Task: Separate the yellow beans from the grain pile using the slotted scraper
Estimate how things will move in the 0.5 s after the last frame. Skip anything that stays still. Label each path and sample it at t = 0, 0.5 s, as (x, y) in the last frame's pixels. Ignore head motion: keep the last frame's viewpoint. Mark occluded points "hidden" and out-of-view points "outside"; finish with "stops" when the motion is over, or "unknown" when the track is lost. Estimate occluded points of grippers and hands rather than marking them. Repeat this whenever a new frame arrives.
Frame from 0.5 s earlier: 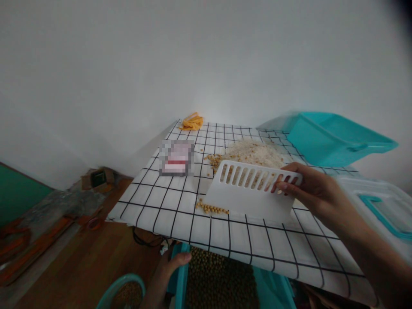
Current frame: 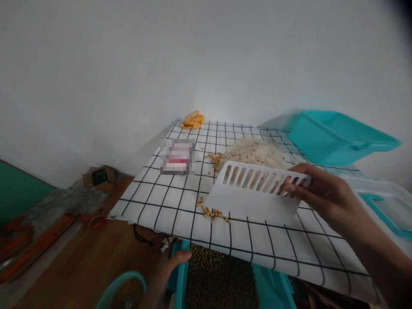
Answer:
white slotted scraper: (255, 191) (257, 200)
small bunch of yellow beans: (213, 213) (202, 206)

